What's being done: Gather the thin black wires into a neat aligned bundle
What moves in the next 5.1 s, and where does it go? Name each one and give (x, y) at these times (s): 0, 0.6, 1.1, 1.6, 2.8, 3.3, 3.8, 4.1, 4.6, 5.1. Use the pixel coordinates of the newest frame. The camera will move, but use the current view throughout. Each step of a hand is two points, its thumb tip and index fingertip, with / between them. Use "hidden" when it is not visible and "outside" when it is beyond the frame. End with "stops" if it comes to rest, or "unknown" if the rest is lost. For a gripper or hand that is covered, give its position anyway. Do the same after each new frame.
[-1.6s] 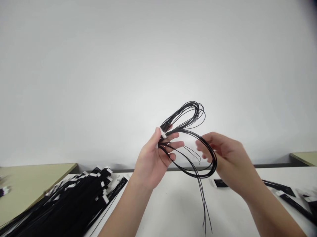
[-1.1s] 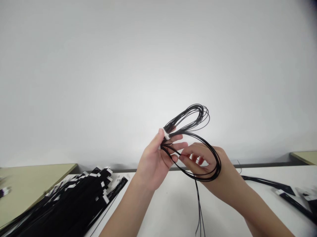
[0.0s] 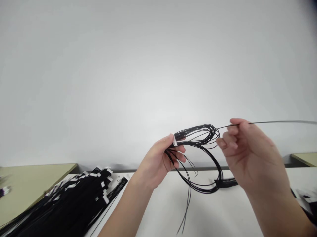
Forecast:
left hand: (174, 134)/(179, 142) (178, 135)/(182, 148) (181, 139)/(183, 154) (182, 140)/(186, 155) (169, 132)/(183, 140) (170, 132)/(179, 137) (174, 134)/(172, 149) (177, 136)/(178, 151) (180, 138)/(181, 153) (180, 138)/(182, 153)
right hand: (239, 124)/(235, 122) (209, 151)/(206, 155) (208, 154)/(205, 160) (203, 151)/(202, 157) (188, 152)/(186, 163) (226, 142)/(222, 146) (264, 116)/(261, 118) (229, 144)/(234, 139) (207, 150)/(206, 157) (208, 152)/(208, 159)

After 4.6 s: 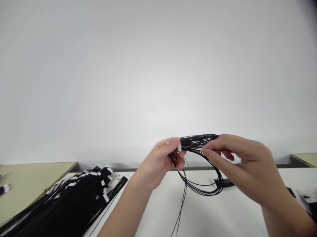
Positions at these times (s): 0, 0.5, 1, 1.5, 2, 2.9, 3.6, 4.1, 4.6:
black wire bundle with white connectors: (195, 146) (195, 146) (196, 147) (196, 147) (196, 147) (192, 147) (196, 138) (188, 133) (188, 133)
left hand: (180, 138)/(182, 153) (181, 137)/(182, 153) (180, 138)/(182, 153) (180, 139)/(182, 153) (181, 139)/(181, 154) (182, 139)/(187, 154) (172, 132)/(180, 144) (167, 130)/(175, 135) (166, 129)/(174, 135)
right hand: (208, 150)/(207, 157) (208, 152)/(208, 159) (208, 151)/(208, 158) (208, 150)/(209, 158) (209, 150)/(208, 157) (201, 151)/(200, 156) (227, 129)/(226, 128) (189, 159)/(189, 166) (192, 154)/(193, 161)

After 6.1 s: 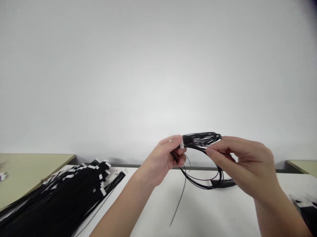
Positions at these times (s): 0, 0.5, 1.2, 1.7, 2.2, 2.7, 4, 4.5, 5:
black wire bundle with white connectors: (199, 144) (199, 145) (196, 143) (198, 143) (198, 140) (191, 131) (198, 142) stops
left hand: (182, 136)/(177, 149) (185, 138)/(180, 152) (184, 137)/(189, 151) (186, 137)/(189, 151) (183, 135)/(186, 149) (167, 126)/(176, 131) (181, 135)/(179, 151) (183, 137)/(180, 153) (184, 138)/(182, 155)
right hand: (211, 151)/(215, 161) (213, 150)/(218, 161) (202, 148)/(202, 154) (202, 148)/(200, 154) (205, 143)/(202, 143) (196, 149)/(190, 147) (216, 150)/(217, 157) stops

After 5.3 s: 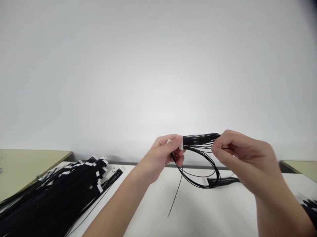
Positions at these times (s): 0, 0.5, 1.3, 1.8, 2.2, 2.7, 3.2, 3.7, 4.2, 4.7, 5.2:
black wire bundle with white connectors: (198, 144) (198, 144) (194, 134) (182, 123) (195, 141) (194, 140) (196, 141) (196, 142) (197, 143) stops
left hand: (183, 137)/(181, 154) (184, 137)/(182, 154) (171, 126)/(175, 138) (160, 121)/(166, 126) (181, 132)/(182, 146) (179, 131)/(175, 146) (183, 134)/(180, 149) (182, 134)/(179, 149) (183, 135)/(179, 150) stops
right hand: (217, 151)/(219, 158) (215, 150)/(216, 157) (223, 131)/(221, 127) (205, 141)/(201, 137) (262, 125)/(255, 126) (214, 149)/(217, 159) (212, 152)/(214, 161) (211, 154)/(211, 161) (213, 154)/(214, 161) stops

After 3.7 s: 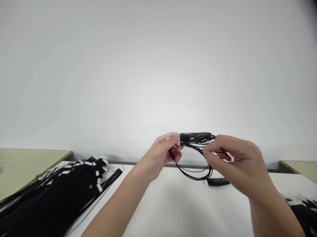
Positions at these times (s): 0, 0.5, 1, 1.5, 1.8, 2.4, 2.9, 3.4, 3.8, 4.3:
black wire bundle with white connectors: (194, 142) (195, 143) (195, 144) (195, 145) (195, 145) (191, 142) (189, 141) (194, 138) (205, 153) (212, 163)
left hand: (180, 134)/(178, 148) (182, 135)/(177, 149) (182, 136)/(180, 150) (182, 137)/(180, 151) (182, 135)/(180, 150) (181, 134)/(179, 150) (181, 133)/(180, 149) (179, 133)/(184, 143) (166, 129)/(166, 123) (210, 168)/(194, 177)
right hand: (209, 154)/(209, 161) (211, 154)/(211, 161) (212, 154)/(213, 161) (212, 154)/(211, 160) (211, 154)/(210, 160) (197, 149)/(194, 154) (193, 148)/(190, 151) (192, 142)/(199, 124) (255, 115)/(243, 145) (282, 119)/(254, 151)

